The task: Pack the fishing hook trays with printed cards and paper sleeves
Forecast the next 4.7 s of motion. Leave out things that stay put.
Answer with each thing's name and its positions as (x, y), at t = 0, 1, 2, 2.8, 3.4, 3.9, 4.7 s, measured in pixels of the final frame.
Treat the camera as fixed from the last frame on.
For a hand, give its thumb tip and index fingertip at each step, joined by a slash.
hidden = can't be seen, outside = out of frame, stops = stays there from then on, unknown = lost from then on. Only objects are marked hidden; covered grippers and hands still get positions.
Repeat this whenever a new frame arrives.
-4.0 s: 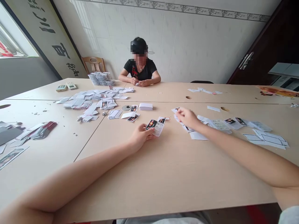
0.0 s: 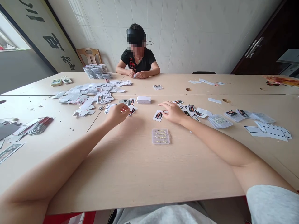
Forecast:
clear plastic hook tray: (161, 136) (161, 136) (161, 136) (161, 136) (161, 136) (161, 136) (155, 134)
black printed label card: (158, 115) (150, 117) (149, 125) (150, 121) (152, 123) (155, 116) (155, 110)
white label backing paper: hidden hidden (143, 126) (142, 122) (144, 124) (145, 127) (134, 120)
left hand: (129, 111)/(128, 112) (147, 121)/(145, 112) (149, 128)/(151, 125) (148, 124)/(148, 123) (148, 130)/(149, 126) (148, 133)/(150, 129) (154, 141)/(161, 135)
right hand: (163, 112)/(159, 107) (156, 118)/(157, 119) (154, 126)/(155, 126) (154, 121)/(155, 122) (156, 120)/(153, 123) (157, 113)/(158, 116) (159, 109)/(159, 112)

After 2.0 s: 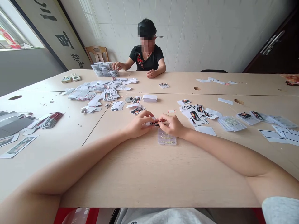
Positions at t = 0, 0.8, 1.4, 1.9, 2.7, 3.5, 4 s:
clear plastic hook tray: (167, 137) (167, 137) (167, 137) (167, 137) (160, 133) (160, 127) (164, 131)
black printed label card: (155, 123) (156, 119) (158, 121) (161, 115) (162, 108) (163, 122) (161, 125)
white label backing paper: (149, 124) (147, 120) (150, 123) (151, 126) (141, 118) stops
left hand: (154, 127)/(156, 123) (153, 123)/(153, 121) (154, 128)/(154, 125) (153, 131)/(155, 128) (159, 140)/(166, 134) (158, 134)/(160, 113) (161, 126)/(155, 129)
right hand: (160, 125)/(160, 125) (160, 119)/(160, 120) (162, 119)/(159, 121) (163, 111)/(163, 114) (165, 107)/(165, 110) (167, 122)/(168, 123) (166, 125)/(166, 126)

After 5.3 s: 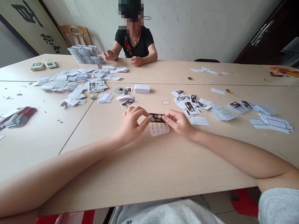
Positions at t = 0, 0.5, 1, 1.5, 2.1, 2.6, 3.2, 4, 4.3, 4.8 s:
right hand: (163, 117)/(165, 123) (162, 115)/(166, 120) (162, 115)/(166, 120) (162, 116)/(167, 120) (162, 116)/(169, 122) stops

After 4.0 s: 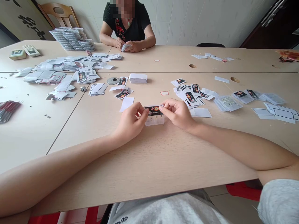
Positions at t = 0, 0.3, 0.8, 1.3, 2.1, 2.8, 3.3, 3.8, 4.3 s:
clear plastic hook tray: (155, 118) (155, 118) (155, 118) (155, 118) (155, 122) (157, 127) (154, 131) (152, 130) (149, 129)
black printed label card: (154, 111) (154, 110) (154, 111) (153, 111) (156, 114) (155, 120) (154, 123) (152, 123) (150, 123)
left hand: (148, 111)/(143, 117) (148, 111)/(143, 117) (147, 111)/(143, 117) (148, 110)/(143, 117) (150, 112)/(143, 118) (143, 164)/(143, 142) (149, 165)/(147, 142) (146, 167)/(146, 145) (145, 169)/(147, 147)
right hand: (161, 108)/(169, 115) (161, 108)/(168, 115) (161, 109)/(170, 115) (161, 108)/(170, 115) (154, 109)/(152, 117) (154, 119)/(152, 116) (154, 118)/(147, 110) (131, 134)/(120, 124) (146, 145)/(137, 123)

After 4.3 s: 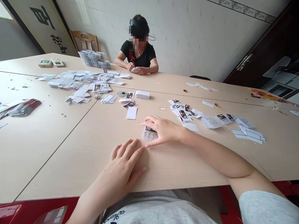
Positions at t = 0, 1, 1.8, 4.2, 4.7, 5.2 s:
clear plastic hook tray: (150, 133) (140, 74) stops
black printed label card: (151, 129) (137, 71) stops
stack of clear hook trays: (211, 123) (211, 123) (210, 122) (176, 137) stops
clear plastic hook tray: (246, 124) (246, 124) (246, 124) (246, 124) (225, 108) (205, 93)
clear plastic hook tray: (239, 122) (239, 122) (239, 122) (239, 122) (220, 108) (202, 95)
right hand: (147, 146)/(140, 128) (210, 114)/(208, 105) (207, 125)/(214, 113) (188, 90)/(195, 88) unknown

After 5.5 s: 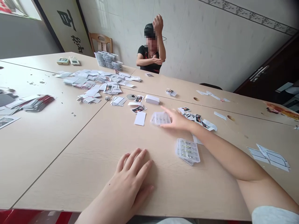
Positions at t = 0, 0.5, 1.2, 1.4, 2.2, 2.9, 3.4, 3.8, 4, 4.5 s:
stack of clear hook trays: (188, 151) (186, 151) (170, 116) (168, 108) stops
clear plastic hook tray: (161, 118) (157, 122) (157, 122) (157, 122) (157, 122) (161, 148) (163, 151) stops
printed card on white backing: hidden hidden hidden hidden hidden hidden (201, 118) (201, 118) (200, 119) (196, 113)
loose pile of printed cards: (196, 119) (196, 119) (196, 119) (196, 119) (196, 119) (196, 119) (196, 119) (196, 119) (199, 124) (200, 126)
right hand: (161, 127)/(160, 107) (191, 163)/(174, 137) (173, 124)/(162, 111) (173, 107)/(170, 101) (162, 130)/(148, 113) (162, 161)/(146, 133) unknown

